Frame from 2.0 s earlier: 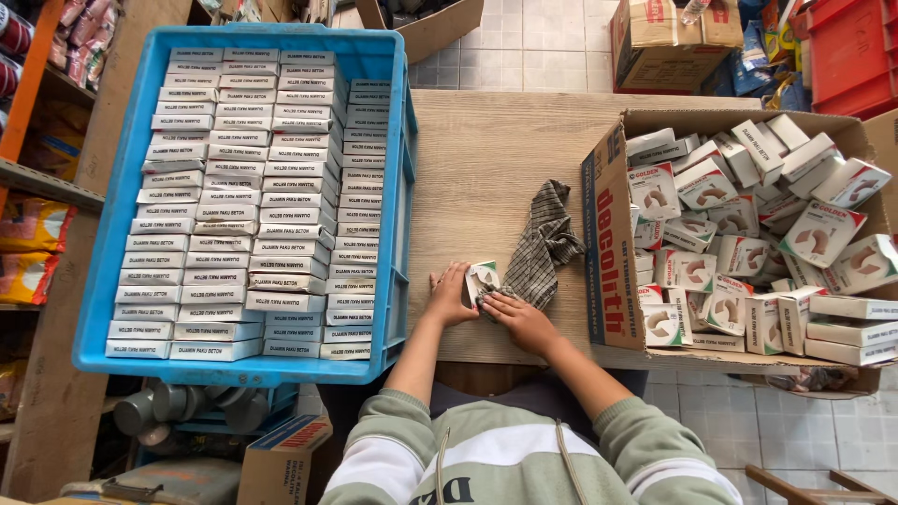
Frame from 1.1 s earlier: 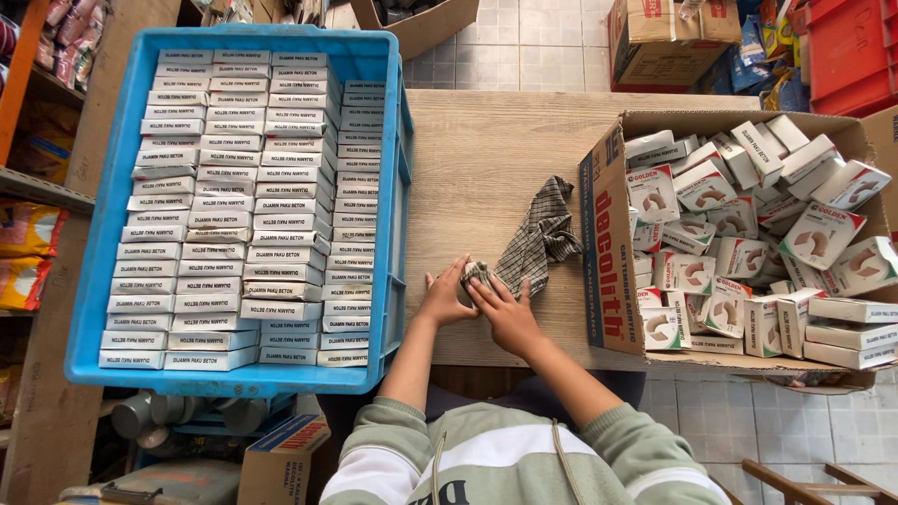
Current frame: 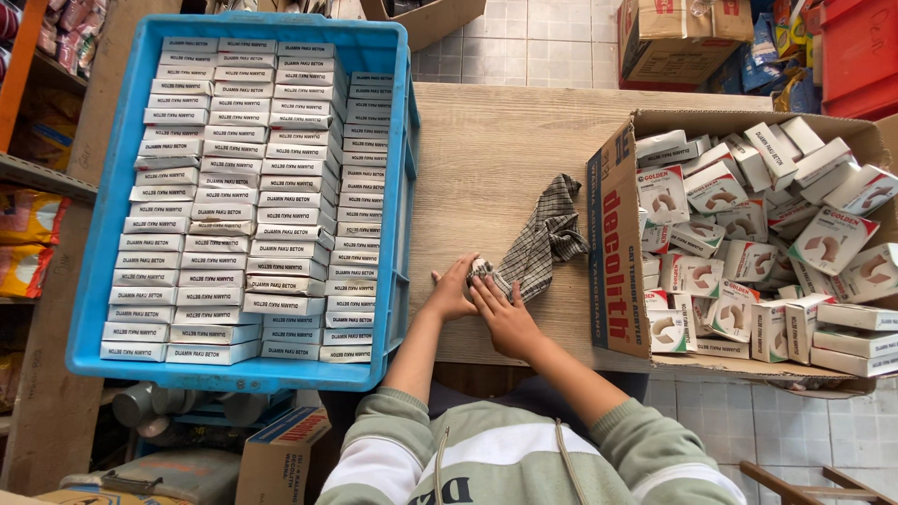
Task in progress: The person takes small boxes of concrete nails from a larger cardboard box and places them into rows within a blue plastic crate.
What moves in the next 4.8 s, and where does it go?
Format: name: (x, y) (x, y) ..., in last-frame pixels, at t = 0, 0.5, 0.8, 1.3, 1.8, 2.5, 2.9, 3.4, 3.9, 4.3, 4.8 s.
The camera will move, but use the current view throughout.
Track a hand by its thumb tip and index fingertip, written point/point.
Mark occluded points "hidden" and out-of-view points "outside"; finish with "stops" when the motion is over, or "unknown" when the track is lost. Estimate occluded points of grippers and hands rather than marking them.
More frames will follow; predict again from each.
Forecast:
checkered cloth: (543, 238) (542, 245) (545, 235) (540, 250) (558, 248) stops
small white nail box: (480, 275) (481, 275) (485, 290) (478, 287) (473, 275) (278, 321) stops
left hand: (480, 312)/(479, 253) (481, 313)/(481, 251) (486, 326)/(481, 258) (467, 321)/(464, 271) (482, 310)/(451, 263) (273, 335)/(232, 320) (262, 331)/(252, 315) (244, 325)/(242, 310) (407, 302)/(394, 254) (626, 311)/(657, 290) (607, 336)/(667, 309)
right hand: (496, 325)/(471, 289) (493, 316)/(476, 300) (526, 304)/(508, 282) (489, 341)/(457, 306) (503, 306)/(518, 266) (327, 343)/(307, 336) (308, 323)/(301, 326) (323, 330)/(296, 317) (438, 321)/(429, 302) (681, 324)/(708, 295) (688, 340)/(694, 342)

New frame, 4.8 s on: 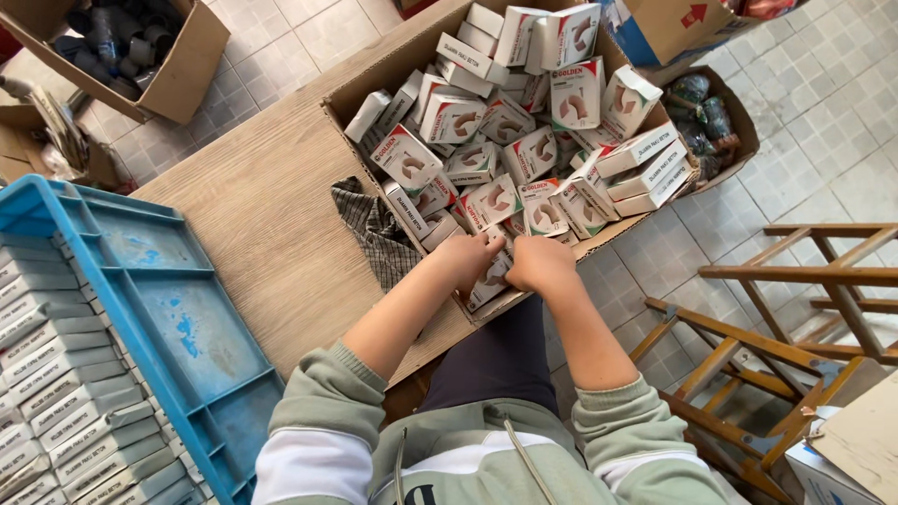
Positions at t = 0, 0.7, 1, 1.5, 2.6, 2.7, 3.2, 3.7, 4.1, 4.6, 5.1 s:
checkered cloth: (376, 231) (376, 231) (376, 231) (387, 246) (389, 235) (388, 233) (386, 231) (381, 237) (379, 224) (379, 232) (376, 233)
small white nail box: (490, 279) (492, 246) (497, 249) (333, 316) (348, 322) (347, 322) (341, 321) (339, 323) (342, 316) stops
left hand: (460, 305)/(496, 245) (487, 252)/(481, 231) (485, 293)/(496, 217) (353, 345)/(301, 302) (365, 353)/(324, 307) (365, 351)/(321, 306) (362, 352)/(318, 306) stops
right hand: (512, 272)/(524, 266) (490, 264)/(514, 238) (490, 291)/(522, 231) (387, 338)/(366, 324) (357, 373)/(341, 334) (351, 370)/(336, 328) (340, 370)/(328, 328) (361, 378)/(335, 345) (344, 354)/(323, 327) (352, 360)/(330, 336) (353, 360)/(333, 340)

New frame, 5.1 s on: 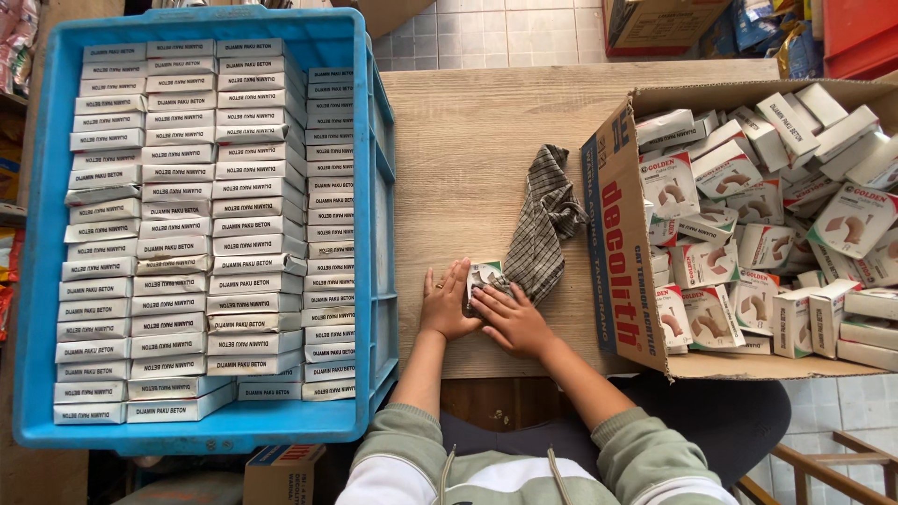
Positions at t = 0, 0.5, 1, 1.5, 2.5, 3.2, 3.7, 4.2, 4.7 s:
checkered cloth: (542, 227) (544, 214) (544, 208) (544, 208) (538, 219) (538, 217) (541, 216) (540, 223) (533, 225)
left hand: (477, 320)/(469, 261) (486, 314)/(469, 261) (487, 318)/(470, 261) (483, 315)/(471, 262) (479, 316)/(471, 260) (481, 314)/(469, 261) (479, 311)/(469, 260) (496, 320)/(487, 248) (484, 310)/(474, 254)
right hand: (480, 330)/(470, 300) (480, 309)/(468, 276) (496, 306)/(480, 280) (478, 302)/(474, 267) (474, 331)/(468, 299) (474, 305)/(475, 270) (477, 298)/(478, 266) (535, 291)/(532, 271) (468, 299)/(468, 263)

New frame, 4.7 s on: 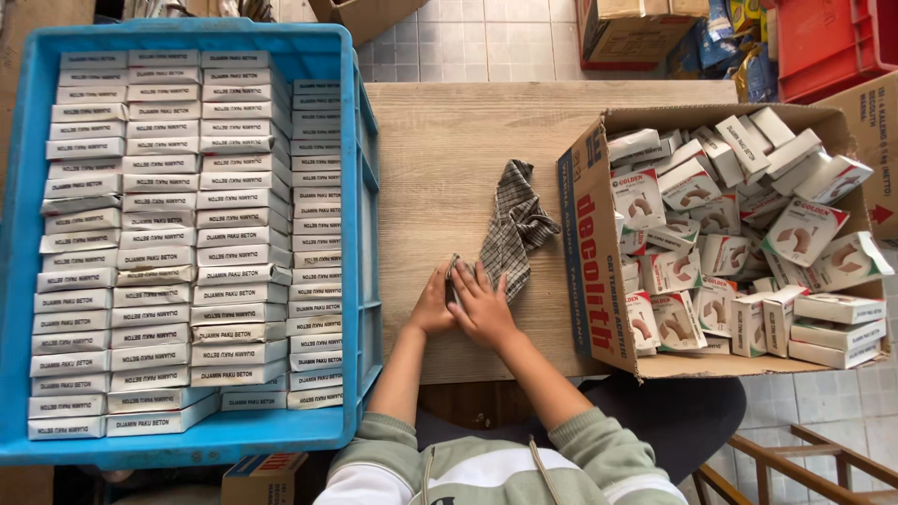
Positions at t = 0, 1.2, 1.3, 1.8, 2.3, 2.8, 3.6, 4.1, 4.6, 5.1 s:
checkered cloth: (511, 234) (499, 257) (501, 251) (506, 254) (508, 247) (506, 240) (509, 239) (509, 232) (510, 244) (496, 245)
right hand: (449, 305)/(449, 271) (484, 330)/(463, 315) (501, 320)/(487, 307) (452, 324)/(459, 292) (454, 344)/(456, 302) (459, 344)/(448, 312) (460, 331)/(451, 299) (465, 333)/(452, 307) (496, 315)/(472, 305) (471, 297)/(457, 278)

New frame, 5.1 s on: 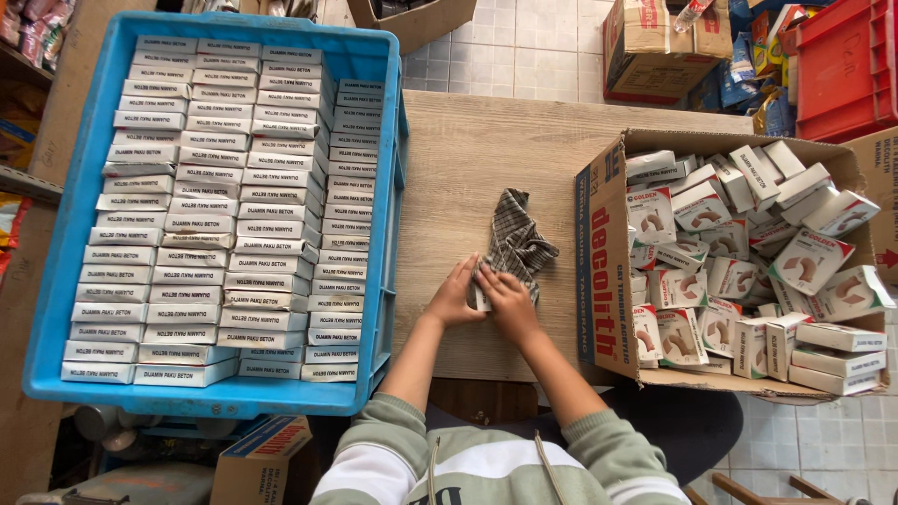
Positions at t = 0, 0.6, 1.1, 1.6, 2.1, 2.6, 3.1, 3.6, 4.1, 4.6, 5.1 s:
small white nail box: (481, 289) (480, 287) (481, 289) (480, 289) (476, 284) (442, 324) (236, 375) (243, 360) stops
left hand: (483, 317)/(478, 253) (482, 317)/(479, 257) (483, 317)/(480, 257) (481, 317)/(480, 258) (481, 313)/(473, 253) (465, 356)/(429, 286) (215, 388)/(224, 370) (228, 375)/(222, 354) (225, 353)/(223, 343) (234, 343)/(235, 341) (590, 362)/(617, 327)
right hand: (488, 293)/(476, 273) (488, 294)/(472, 272) (488, 305)/(475, 273) (492, 307)/(477, 278) (513, 329)/(487, 307) (477, 339)/(484, 305) (290, 380)/(271, 356) (290, 368)/(295, 343) (292, 367)/(287, 351) (332, 376)/(319, 351) (644, 341)/(648, 323)

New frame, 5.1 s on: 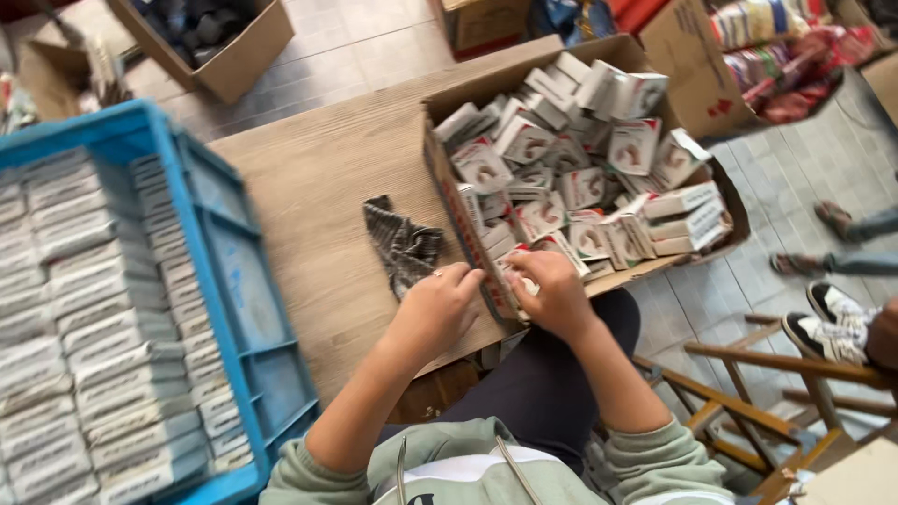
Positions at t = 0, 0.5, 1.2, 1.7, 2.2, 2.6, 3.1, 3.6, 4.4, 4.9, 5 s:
small white nail box: (540, 215) (546, 222) (548, 225) (365, 296) (379, 319) stops
left hand: (475, 316)/(481, 275) (550, 206)/(573, 192) (533, 243)/(558, 193) (379, 327)/(340, 276) (389, 348)/(360, 301) (382, 356)/(361, 306) stops
right hand: (509, 276)/(504, 259) (540, 237)/(573, 193) (544, 257)/(566, 204) (413, 315)/(402, 298) (384, 336)/(378, 332) (367, 353)/(370, 310) (384, 377)/(370, 333) (391, 381)/(366, 350) (376, 363)/(356, 331) (388, 386)/(370, 349) (386, 378)/(369, 342)

